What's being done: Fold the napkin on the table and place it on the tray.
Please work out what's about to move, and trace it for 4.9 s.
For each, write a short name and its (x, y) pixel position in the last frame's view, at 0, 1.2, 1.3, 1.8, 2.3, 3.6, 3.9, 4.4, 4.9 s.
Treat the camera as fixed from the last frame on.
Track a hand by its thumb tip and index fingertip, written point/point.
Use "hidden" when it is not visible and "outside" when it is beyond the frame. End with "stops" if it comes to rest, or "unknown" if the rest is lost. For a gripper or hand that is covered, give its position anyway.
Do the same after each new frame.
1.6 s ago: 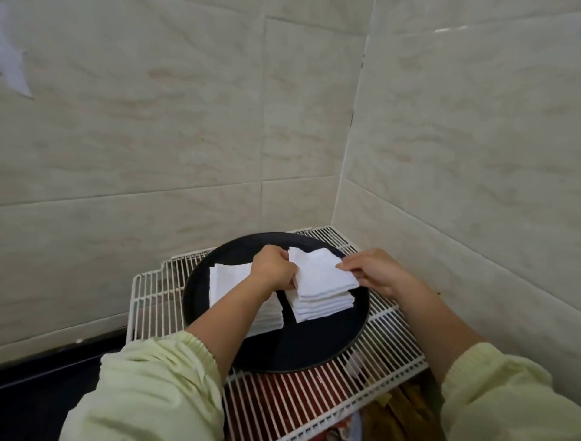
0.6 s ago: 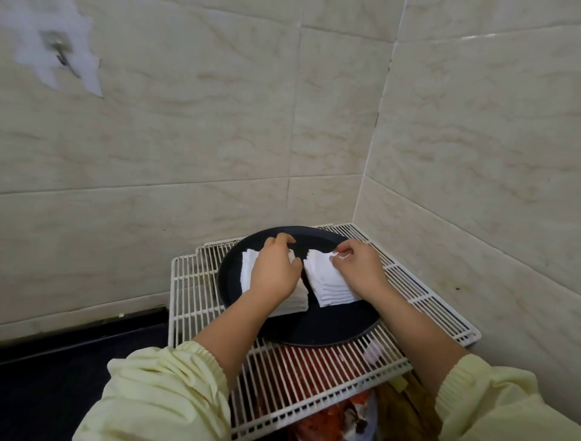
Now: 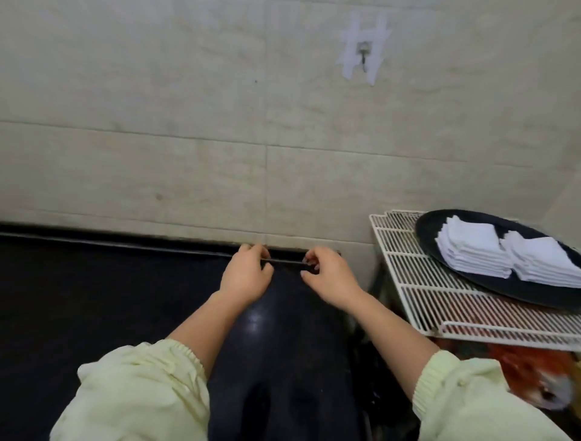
left hand: (267, 261)/(267, 254) outside outside outside outside outside outside outside outside
right hand: (301, 271)/(305, 259) outside outside outside outside outside outside outside outside

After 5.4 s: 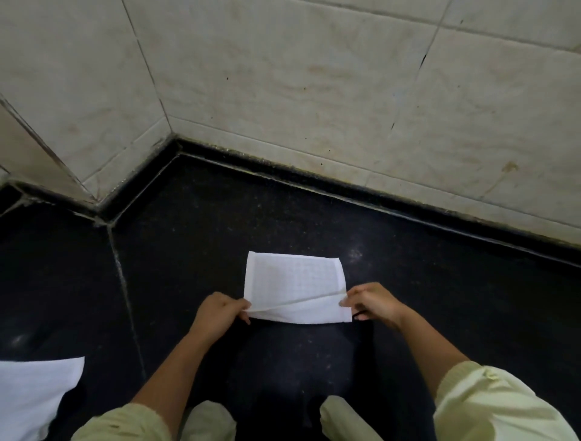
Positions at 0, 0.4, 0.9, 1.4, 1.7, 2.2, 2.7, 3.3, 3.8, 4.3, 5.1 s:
white cloth napkin: (296, 289) (297, 277) (295, 274) (294, 275) (294, 276) (304, 287) (293, 288) (273, 285) (272, 287) (277, 289) (280, 291)
left hand: (248, 300)/(252, 320) (259, 268)/(262, 270) (256, 272)/(254, 254) (257, 289)/(251, 276) (247, 286)/(248, 279) (262, 300)/(256, 286) (260, 296)/(251, 288) (258, 301)/(250, 291) (251, 297)/(251, 291) (262, 294)/(255, 302) (271, 294)/(262, 302)
right hand: (341, 303)/(340, 303) (339, 269)/(341, 277) (339, 259)/(343, 262) (337, 285)/(343, 291) (339, 288)/(352, 282) (348, 296)/(352, 295) (329, 278)/(331, 276) (270, 290)/(269, 285) (279, 285)/(277, 295) (300, 308)/(306, 300) (297, 290)/(303, 289)

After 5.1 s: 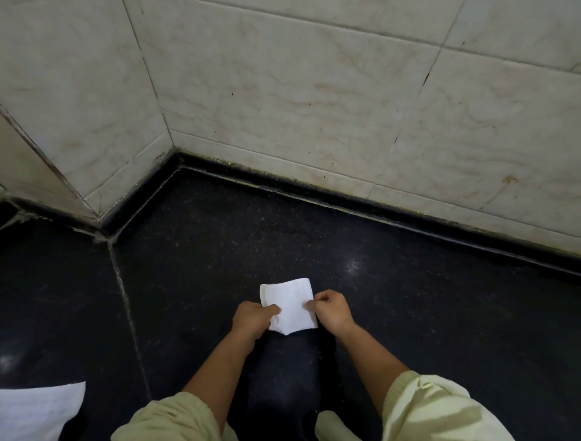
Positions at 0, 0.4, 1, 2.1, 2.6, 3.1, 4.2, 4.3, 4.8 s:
white cloth napkin: (290, 306) (300, 312) (374, 344) outside outside outside outside outside outside
left hand: (279, 309)/(271, 318) (289, 319)/(288, 316) (352, 338)/(355, 326) outside outside outside outside outside outside
right hand: (306, 304)/(311, 303) (315, 313)/(307, 307) (390, 351)/(381, 333) outside outside outside outside outside outside

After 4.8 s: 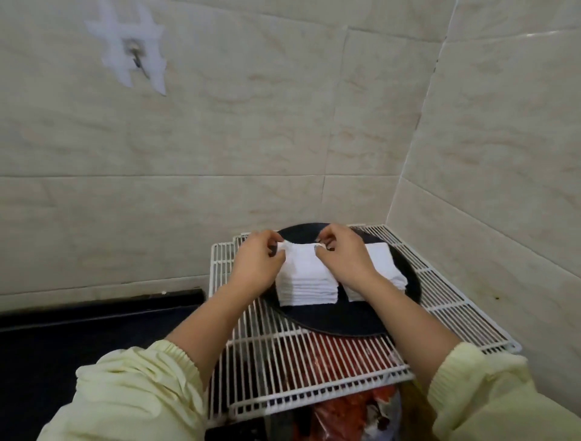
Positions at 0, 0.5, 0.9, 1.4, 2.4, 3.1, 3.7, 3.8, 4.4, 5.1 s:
left hand: (281, 249)/(280, 240) outside outside unknown
right hand: (316, 247)/(318, 239) outside outside unknown

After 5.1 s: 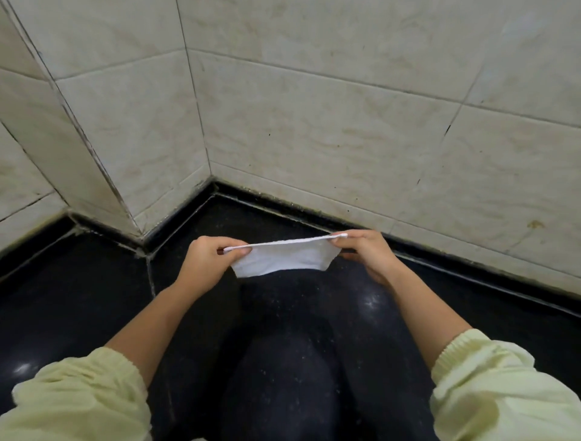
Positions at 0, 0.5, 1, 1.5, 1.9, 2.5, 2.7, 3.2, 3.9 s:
white cloth napkin: (285, 256) (282, 326) (282, 322) (280, 319) (281, 317) (278, 318) (279, 318) (278, 318) (262, 319)
left hand: (246, 250)/(250, 248) (250, 349)/(246, 352) (242, 314)/(242, 308) (238, 300)/(234, 293) (243, 304)/(234, 289) (246, 334)/(233, 322) (244, 337)/(234, 324) (237, 334)/(228, 321) (237, 333)/(227, 319)
right hand: (332, 242)/(328, 238) (332, 338)/(334, 337) (323, 303)/(332, 317) (316, 294)/(321, 303) (317, 288)/(325, 294) (319, 318)/(331, 321) (320, 320)/(335, 312) (318, 309)/(322, 316) (282, 305)/(285, 303)

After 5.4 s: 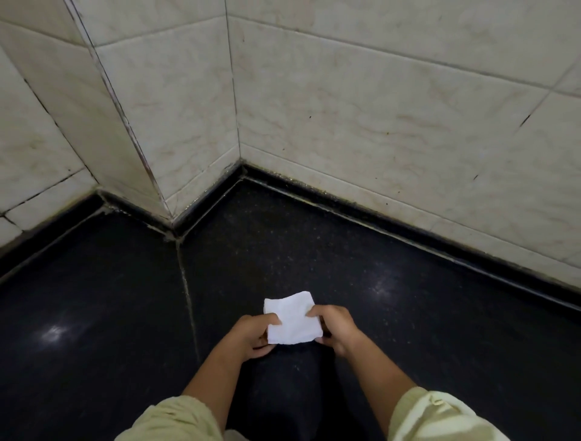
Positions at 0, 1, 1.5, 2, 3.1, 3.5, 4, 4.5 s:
white cloth napkin: (292, 319) outside outside outside hidden hidden hidden hidden
left hand: (281, 325)/(278, 324) (486, 423)/(489, 410) outside outside unknown
right hand: (308, 316)/(307, 314) outside outside unknown

